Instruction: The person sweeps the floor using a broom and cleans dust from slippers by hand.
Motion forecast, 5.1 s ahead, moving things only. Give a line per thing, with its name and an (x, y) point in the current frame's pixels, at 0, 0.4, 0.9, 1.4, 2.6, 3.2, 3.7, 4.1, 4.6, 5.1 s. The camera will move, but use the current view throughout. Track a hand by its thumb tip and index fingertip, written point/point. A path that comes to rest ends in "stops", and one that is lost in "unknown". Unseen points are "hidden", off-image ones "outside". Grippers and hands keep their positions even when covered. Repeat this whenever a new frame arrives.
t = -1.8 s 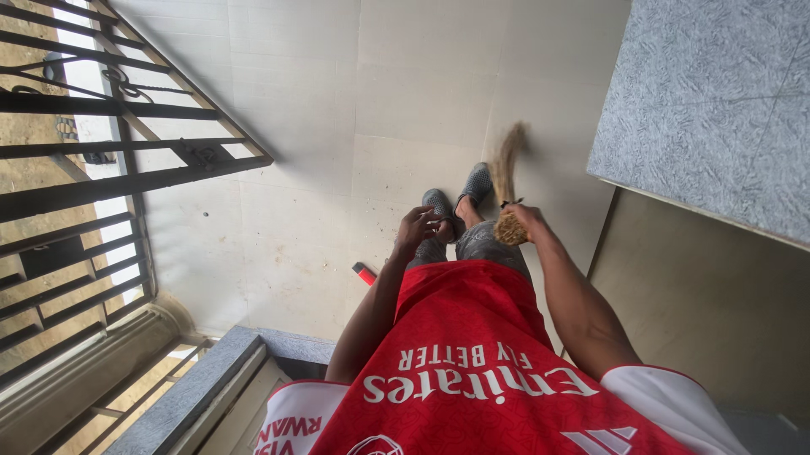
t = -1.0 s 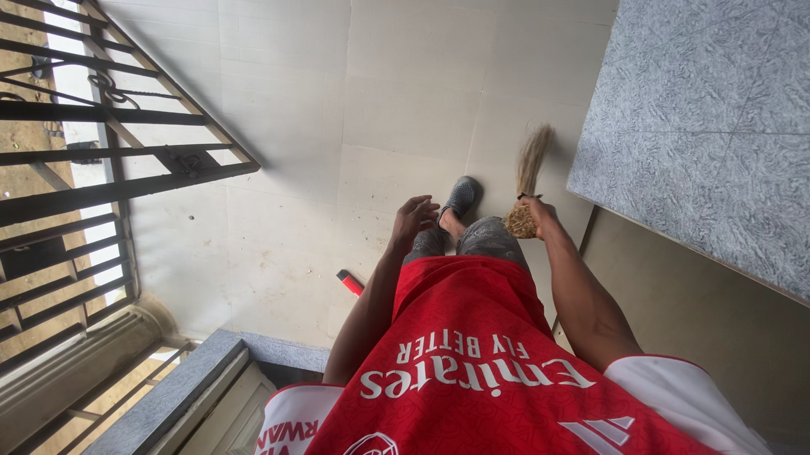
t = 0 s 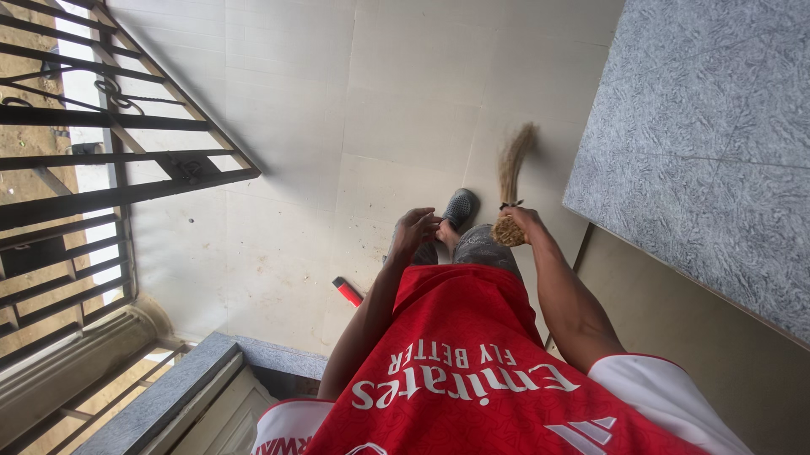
straw hand broom: (509, 183) (447, 175) (518, 159) (452, 149) (503, 114) (455, 107) (518, 77) (465, 73) (531, 60) (491, 42)
left hand: (429, 214)/(433, 210) (410, 211)/(415, 207) (423, 185)/(428, 182) (412, 168)/(417, 167) (405, 140)/(410, 139) (397, 122)/(402, 123) (427, 86)/(431, 88) (437, 85)/(440, 85) (449, 78)/(452, 74) (438, 73)/(441, 68)
right hand: (500, 210)/(503, 216) (462, 212)/(470, 196) (502, 189)/(504, 190) (469, 187)/(472, 188) (494, 152)/(493, 154) (480, 146)/(489, 138) (507, 106)/(509, 117) (488, 112)/(490, 116) (518, 90)/(520, 99) (507, 91)/(507, 87)

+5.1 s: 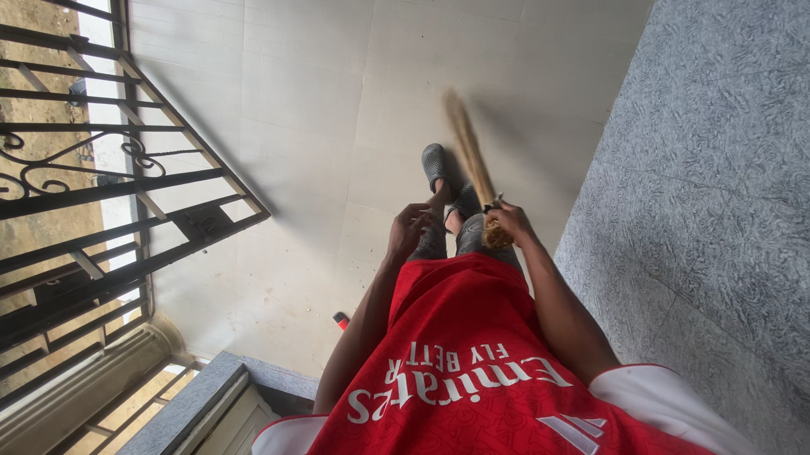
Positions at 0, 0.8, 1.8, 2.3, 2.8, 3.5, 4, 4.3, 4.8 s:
straw hand broom: (477, 169) (458, 161) (485, 129) (497, 116) (536, 84) (493, 84) (574, 63) (508, 66) (590, 51)
left hand: (424, 215)/(428, 207) (413, 184)/(418, 178) (416, 141)/(423, 139) (424, 134)/(429, 132) (447, 108)/(452, 106) (466, 93)/(469, 94) (485, 86)/(486, 86) (474, 99)/(476, 99) (496, 69)/(499, 72)
right hand: (489, 217)/(491, 207) (473, 205)/(483, 189) (492, 178)/(501, 166) (488, 149)/(492, 156) (530, 134)/(534, 124) (515, 124)/(516, 114) (558, 103)/(556, 113) (515, 110)/(516, 116) (571, 90)/(571, 101)

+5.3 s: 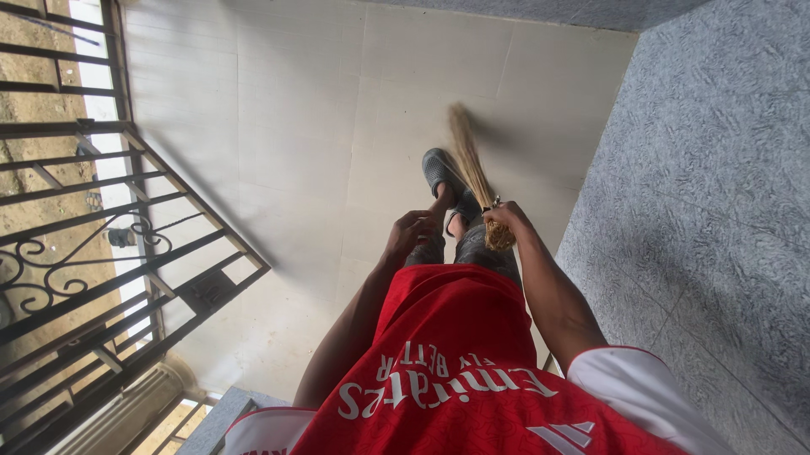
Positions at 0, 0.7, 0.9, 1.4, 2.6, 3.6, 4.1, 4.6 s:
straw hand broom: (477, 177) (498, 153) (467, 155) (546, 141) (493, 106) (485, 86) (535, 51) (459, 57)
left hand: (425, 220)/(429, 215) (431, 189)/(437, 188) (428, 188)/(433, 188) (447, 179)/(453, 179) (434, 152)/(442, 150) (472, 146)/(479, 144) (479, 124)/(485, 119) (428, 131)/(435, 127)
right hand: (482, 218)/(493, 214) (482, 197)/(491, 200) (470, 203)/(480, 199) (516, 175)/(520, 178) (496, 150)/(508, 151) (512, 124)/(518, 117) (537, 94)/(543, 97) (474, 92)/(485, 93)

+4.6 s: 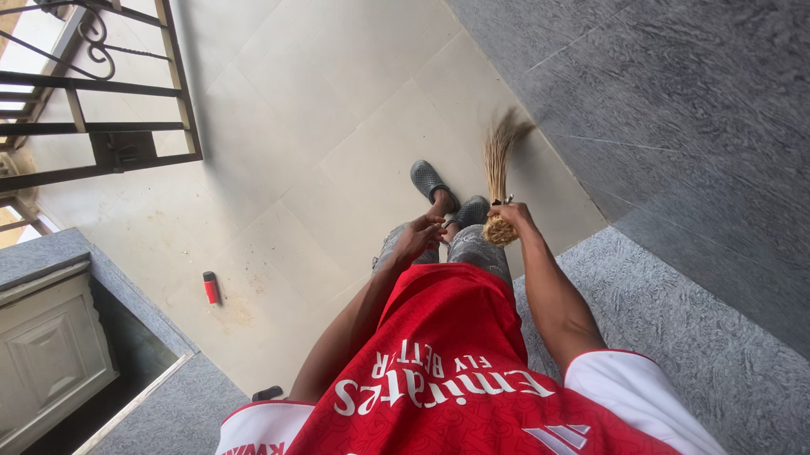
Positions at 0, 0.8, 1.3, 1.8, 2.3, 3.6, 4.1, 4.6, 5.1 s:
straw hand broom: (496, 177) (472, 143) (493, 149) (477, 140) (495, 154) (473, 131) (466, 125) (449, 146) (453, 160)
left hand: (436, 224)/(443, 222) (418, 197)/(427, 196) (414, 205)/(421, 203) (452, 206)/(459, 204) (472, 220)/(477, 216) (461, 225)/(466, 220) (432, 216)/(438, 211) (413, 210)/(418, 205) (402, 214)/(407, 208)
right hand: (486, 212)/(492, 216) (477, 200)/(488, 193) (497, 200)/(514, 184) (510, 187)/(516, 180) (504, 182)/(509, 188) (501, 162)/(506, 162) (479, 150)/(486, 153) (453, 162)/(456, 171) (446, 167)/(445, 175)

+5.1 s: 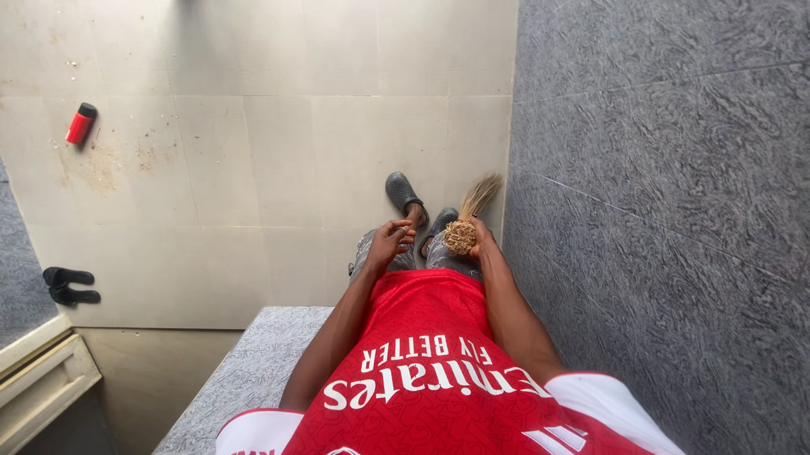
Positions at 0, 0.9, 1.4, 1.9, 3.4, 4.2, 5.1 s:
straw hand broom: (471, 212) (458, 206) (474, 240) (457, 258) (403, 273) (365, 271) (354, 242)
left hand: (406, 228)/(410, 225) (414, 286)/(415, 277) (438, 342)/(438, 331) (435, 341)/(434, 331) (396, 362)/(397, 352) (369, 365)/(370, 354) (370, 348)/(369, 339)
right hand: (461, 214)/(455, 219) (491, 240)/(491, 237) (498, 254)/(509, 250) (496, 267)/(498, 262) (447, 291)/(447, 282) (412, 288)/(412, 283) (393, 258)/(393, 258)

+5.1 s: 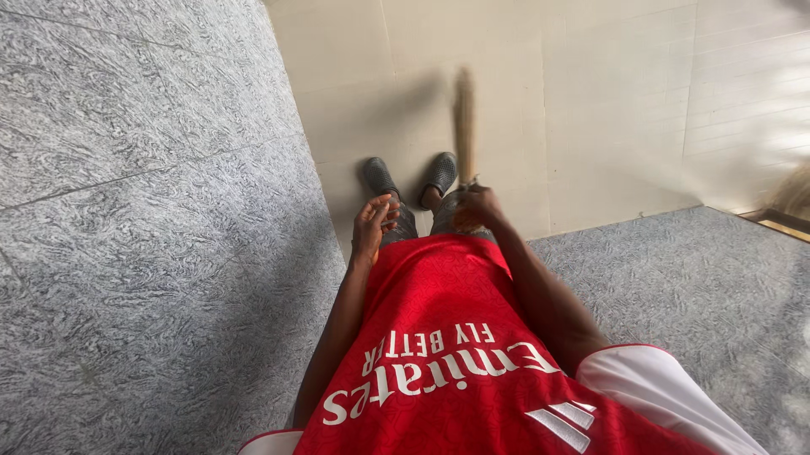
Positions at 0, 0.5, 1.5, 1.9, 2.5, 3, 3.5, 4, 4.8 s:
straw hand broom: (466, 145) (462, 143) (476, 115) (429, 106) (451, 83) (395, 77) (430, 57) (421, 32) (469, 7)
left hand: (385, 204)/(390, 198) (377, 215)/(381, 208) (378, 189)/(382, 183) (380, 155)/(385, 150) (347, 141)/(354, 137) (342, 124)/(349, 119) (339, 120)/(345, 116) (357, 89)/(364, 86) (365, 83)/(371, 79)
right hand: (459, 192)/(455, 190) (466, 178)/(469, 182) (477, 150)/(479, 156) (436, 160)/(434, 156) (455, 119)/(457, 128) (401, 142)/(402, 134) (438, 106)/(439, 108) (413, 103)/(413, 101) (459, 52)/(459, 56)

